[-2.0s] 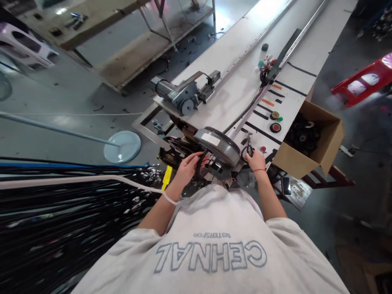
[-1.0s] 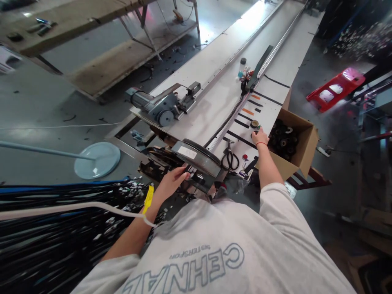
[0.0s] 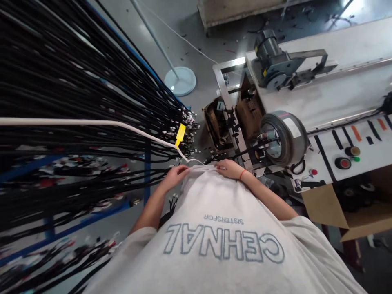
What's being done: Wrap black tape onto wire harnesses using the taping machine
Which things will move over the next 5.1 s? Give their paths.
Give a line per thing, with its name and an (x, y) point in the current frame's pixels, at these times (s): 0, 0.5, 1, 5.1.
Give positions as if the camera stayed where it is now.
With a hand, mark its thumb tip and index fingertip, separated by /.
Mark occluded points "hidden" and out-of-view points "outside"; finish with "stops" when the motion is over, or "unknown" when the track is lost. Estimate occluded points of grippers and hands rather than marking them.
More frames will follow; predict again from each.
white charging cable with yellow tag: (177, 147) (177, 147) (177, 147) (135, 203)
left hand: (192, 171)/(190, 173) (193, 177)/(192, 176) (197, 171)/(199, 171) (135, 135)/(153, 158)
right hand: (217, 171)/(216, 173) (214, 177)/(215, 179) (215, 177)/(216, 178) (257, 86)/(239, 89)

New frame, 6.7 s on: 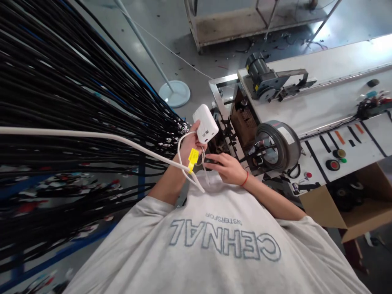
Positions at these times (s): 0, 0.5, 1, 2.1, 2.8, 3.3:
white power bank: (205, 123) (205, 122) (205, 120) (198, 123) (194, 125) (192, 117)
white charging cable with yellow tag: (189, 171) (190, 166) (165, 164) (169, 162) (157, 181) (161, 179)
right hand: (216, 169)/(203, 167) (201, 181)/(198, 178) (216, 147)/(223, 163) (212, 145)/(212, 145) (214, 137)/(214, 150) (212, 141)/(208, 150)

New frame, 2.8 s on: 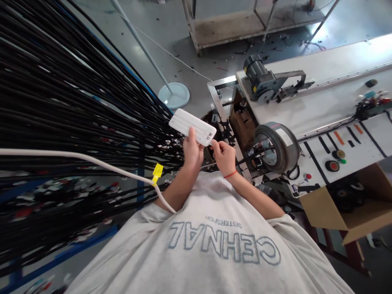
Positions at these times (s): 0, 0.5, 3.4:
white power bank: (192, 127) (190, 120) hidden
white charging cable with yellow tag: (154, 184) (158, 182) (237, 115)
left hand: (191, 126)/(197, 125) (188, 121)/(193, 121) (248, 125)/(249, 125)
right hand: (212, 139)/(212, 152) (209, 143)/(206, 152) (279, 147)/(282, 142)

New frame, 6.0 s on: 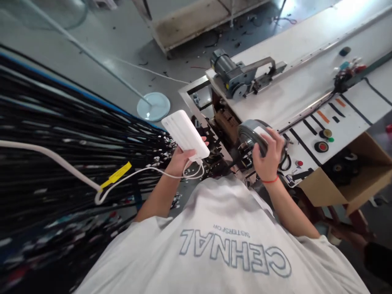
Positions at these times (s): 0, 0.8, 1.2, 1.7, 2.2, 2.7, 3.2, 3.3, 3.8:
white power bank: (186, 135) (165, 143) (159, 139) (139, 136) (145, 145) (153, 131) (107, 134) (91, 140) (135, 155)
white charging cable with yellow tag: (100, 189) (89, 243) (84, 242) (86, 269) (72, 288) (71, 252) outside (127, 290) outside
left hand: (198, 149)/(200, 136) (176, 148)/(175, 137) (163, 140)/(166, 131) (154, 140)/(150, 129) (150, 155)/(162, 135) (145, 124)/(160, 119) (87, 123)/(104, 118) (68, 130)/(89, 122) (109, 151)/(143, 133)
right hand: (251, 146)/(252, 137) (186, 168)/(193, 174) (189, 178)/(183, 176) (184, 169)/(182, 167) (177, 169)/(182, 175) (162, 189)/(167, 186) (201, 208)/(194, 211) (210, 192)/(199, 197) (163, 182)/(174, 189)

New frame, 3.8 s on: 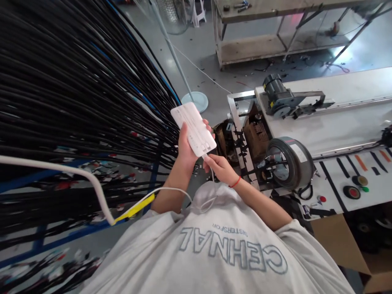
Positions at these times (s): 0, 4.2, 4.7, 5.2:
white charging cable with yellow tag: (114, 222) (226, 166) stops
right hand: (204, 157)/(204, 169) (309, 201)/(301, 200) (321, 203)/(315, 203) (308, 198)/(303, 197)

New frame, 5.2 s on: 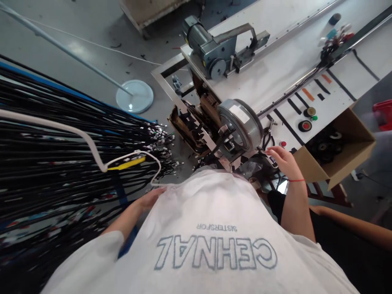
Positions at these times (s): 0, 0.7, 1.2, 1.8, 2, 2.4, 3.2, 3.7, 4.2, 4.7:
right hand: (270, 150)/(267, 150) (280, 142)/(297, 148) (280, 138)/(298, 138) (228, 153)/(224, 145) (221, 137)/(223, 131) (221, 138)/(220, 139) (222, 142)/(217, 141) (222, 140)/(216, 140) (224, 144)/(217, 143) (221, 138)/(216, 130)

